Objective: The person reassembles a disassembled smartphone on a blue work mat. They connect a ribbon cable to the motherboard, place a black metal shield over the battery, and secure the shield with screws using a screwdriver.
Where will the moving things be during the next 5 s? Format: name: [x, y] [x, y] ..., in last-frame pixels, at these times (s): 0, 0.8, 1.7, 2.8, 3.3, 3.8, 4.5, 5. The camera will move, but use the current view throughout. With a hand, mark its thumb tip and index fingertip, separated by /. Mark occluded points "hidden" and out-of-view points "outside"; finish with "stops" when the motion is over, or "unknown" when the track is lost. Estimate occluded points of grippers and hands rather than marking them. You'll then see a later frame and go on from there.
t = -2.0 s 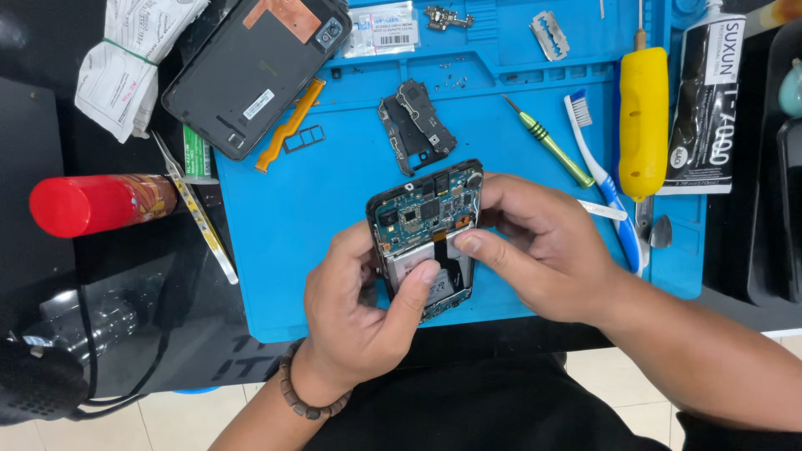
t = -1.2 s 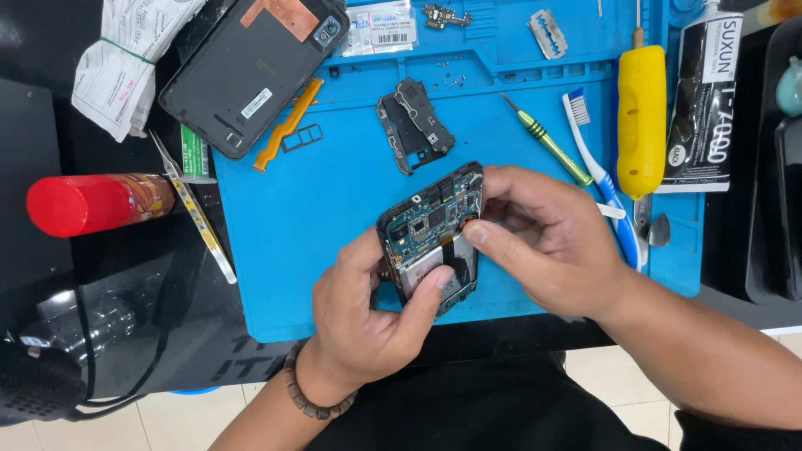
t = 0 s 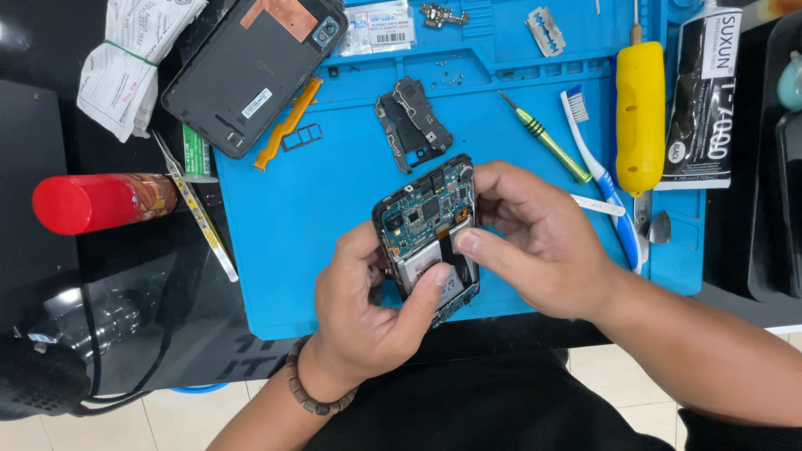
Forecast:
opened smartphone with exposed motherboard and battery: [430, 243] [440, 243] [436, 243] [353, 236] [353, 242] [348, 246] stops
left hand: [440, 275]/[401, 217] [450, 284]/[408, 227] [445, 272]/[410, 213] [341, 232]/[302, 189] [341, 237]/[304, 200] [339, 239]/[307, 206] [342, 247]/[311, 203] [346, 244]/[305, 213]
right hand: [459, 236]/[444, 205] [461, 235]/[442, 213] [464, 236]/[448, 207] [432, 291]/[418, 245] [425, 297]/[414, 259] [418, 299]/[409, 268] [415, 306]/[409, 275] [415, 305]/[405, 273]

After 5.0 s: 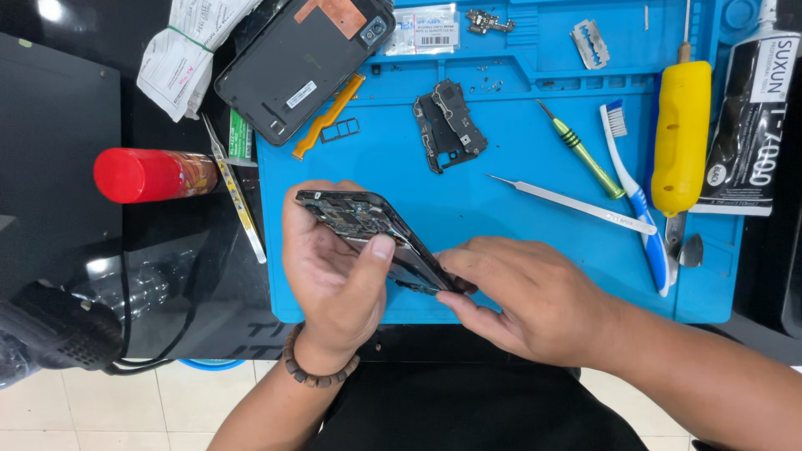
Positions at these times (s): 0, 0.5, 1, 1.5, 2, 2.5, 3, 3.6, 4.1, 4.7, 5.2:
opened smartphone with exposed motherboard and battery: [381, 241] [383, 239] [383, 241] [406, 226] [433, 243] [436, 246] [437, 246] [435, 250] [428, 242] [428, 235] [413, 243]
left hand: [382, 235]/[345, 202] [379, 234]/[349, 195] [380, 234]/[350, 201] [371, 284]/[378, 181] [434, 313]/[383, 172] [443, 315]/[397, 179] [444, 313]/[400, 182] [445, 313]/[402, 189] [438, 305]/[391, 189] [433, 290]/[392, 195] [360, 250]/[316, 182]
right hand: [440, 302]/[434, 269] [445, 302]/[441, 270] [444, 301]/[438, 272] [493, 256]/[457, 227] [456, 352]/[454, 211] [451, 341]/[450, 208] [451, 340]/[451, 211] [449, 340]/[449, 217] [448, 328]/[436, 208] [442, 292]/[441, 202] [433, 300]/[428, 215]

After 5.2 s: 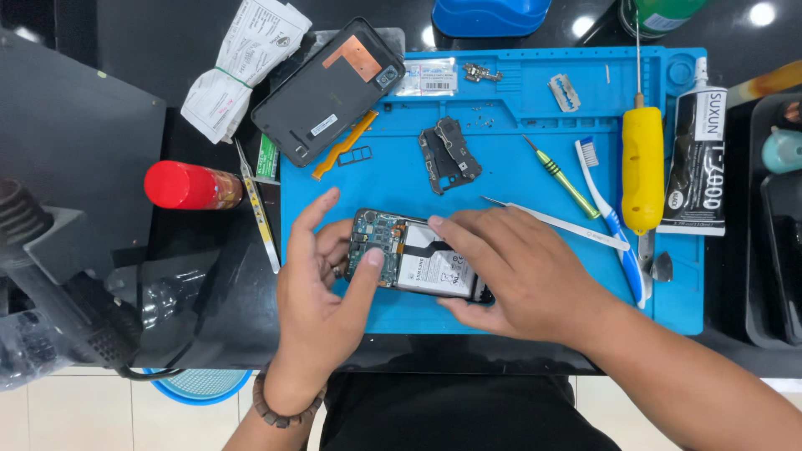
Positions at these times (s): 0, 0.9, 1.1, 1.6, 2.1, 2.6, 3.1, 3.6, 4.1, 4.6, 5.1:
orange ribbon cable: [345, 145] [345, 145] [345, 145] [343, 151] [382, 162] [436, 235] [434, 233] [421, 251] stops
left hand: [375, 252]/[339, 194] [391, 277]/[355, 218] [390, 277]/[354, 221] [387, 278]/[353, 226] [365, 265]/[341, 222] [372, 259]/[366, 209] [390, 235]/[394, 229] [395, 254]/[395, 238] [380, 280]/[381, 260] [391, 284]/[390, 255] [395, 278]/[392, 254]
right hand: [435, 304]/[434, 223] [442, 306]/[421, 223] [404, 195]/[395, 173] [362, 139]/[351, 126] [406, 164]/[407, 170] [474, 246]/[451, 231] [456, 262]/[448, 207] [434, 265]/[424, 242] [436, 268]/[425, 244] [433, 263]/[418, 242] [431, 257]/[417, 242]

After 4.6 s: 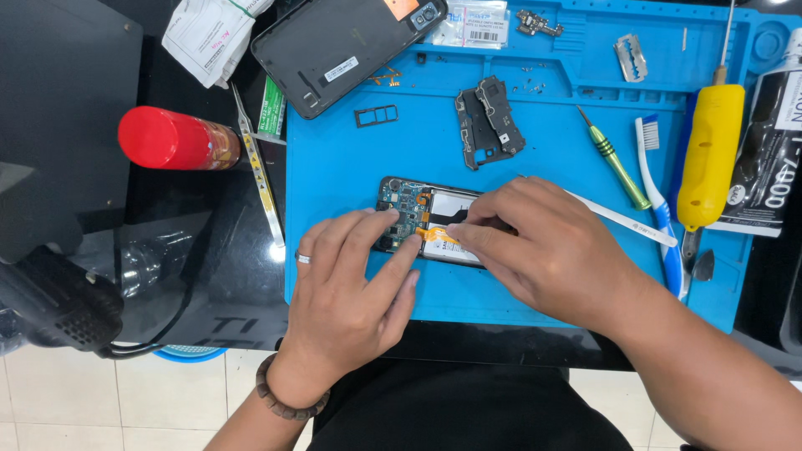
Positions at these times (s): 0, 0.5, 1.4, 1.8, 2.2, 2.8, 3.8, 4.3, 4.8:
left hand: [415, 272]/[416, 239] [420, 266]/[419, 238] [406, 261]/[400, 241] [400, 256]/[403, 236] [407, 260]/[420, 235] [411, 259]/[421, 238] [396, 261]/[416, 236] [408, 258]/[421, 236] [407, 259]/[422, 233]

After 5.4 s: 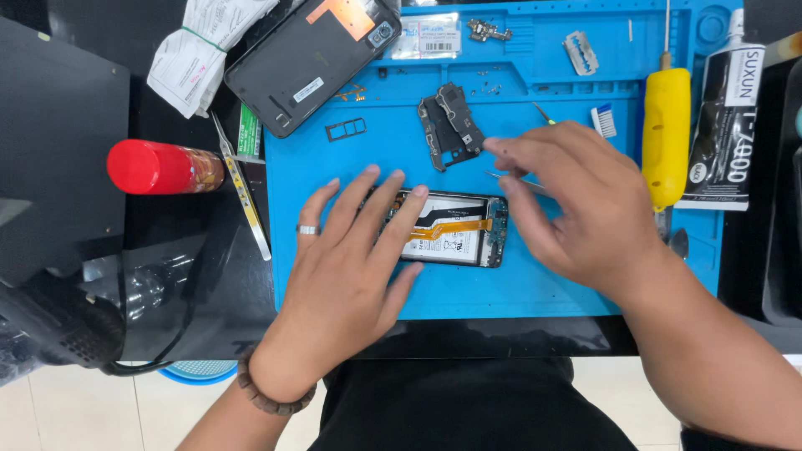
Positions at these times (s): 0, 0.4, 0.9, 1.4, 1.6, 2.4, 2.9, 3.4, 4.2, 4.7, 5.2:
opened smartphone with exposed motherboard and battery: [436, 228] [439, 237] [466, 241] [473, 256] [463, 257] [469, 244] [431, 203] [403, 230] stops
orange ribbon cable: [446, 227] [446, 227] [446, 227] [462, 261] [456, 264] [434, 229] stops
small black shield cover: [460, 118] [460, 118] [460, 118] [460, 118] [460, 118] [460, 118] [460, 118] [462, 119] [491, 191] [454, 233] [453, 234]
left hand: [424, 261]/[424, 192] [424, 265]/[416, 215] [446, 252]/[436, 222] [457, 227]/[462, 222] [452, 227]/[453, 222] [440, 213]/[458, 195] [423, 210]/[424, 150] [433, 269]/[420, 182] [428, 272]/[424, 192] [428, 278]/[427, 201] [439, 270]/[433, 236]
right hand: [508, 175]/[493, 150] [537, 159]/[518, 115] [487, 229]/[482, 222] [480, 246]/[484, 243] [472, 247]/[468, 233] [491, 223]/[472, 208] [479, 227]/[467, 180] [471, 150]/[490, 124] [507, 176]/[487, 149] [462, 220]/[454, 198] [457, 219]/[448, 201]

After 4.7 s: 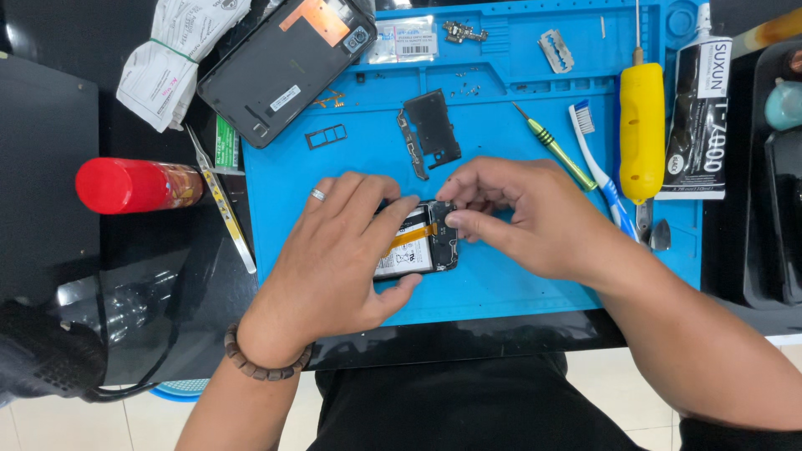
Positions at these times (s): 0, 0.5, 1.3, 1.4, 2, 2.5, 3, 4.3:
opened smartphone with exposed motherboard and battery: [399, 241] [396, 238] [379, 239] [380, 238] [378, 239] [379, 237] [379, 237] [427, 266]
small black shield cover: [444, 234] [442, 236] [445, 236] [446, 236] [444, 235] [444, 234] [445, 234] [445, 257]
left hand: [419, 281]/[414, 203] [430, 273]/[422, 239] [437, 268]/[443, 263] [438, 268]/[445, 263] [438, 269]/[443, 266] [445, 269]/[438, 264] [450, 272]/[447, 255] [437, 260]/[444, 255]
right hand: [451, 222]/[441, 200] [445, 221]/[435, 202] [449, 218]/[439, 207] [450, 219]/[439, 207] [446, 221]/[441, 206] [443, 220]/[441, 204] [443, 223]/[443, 206] [443, 285]/[445, 272]

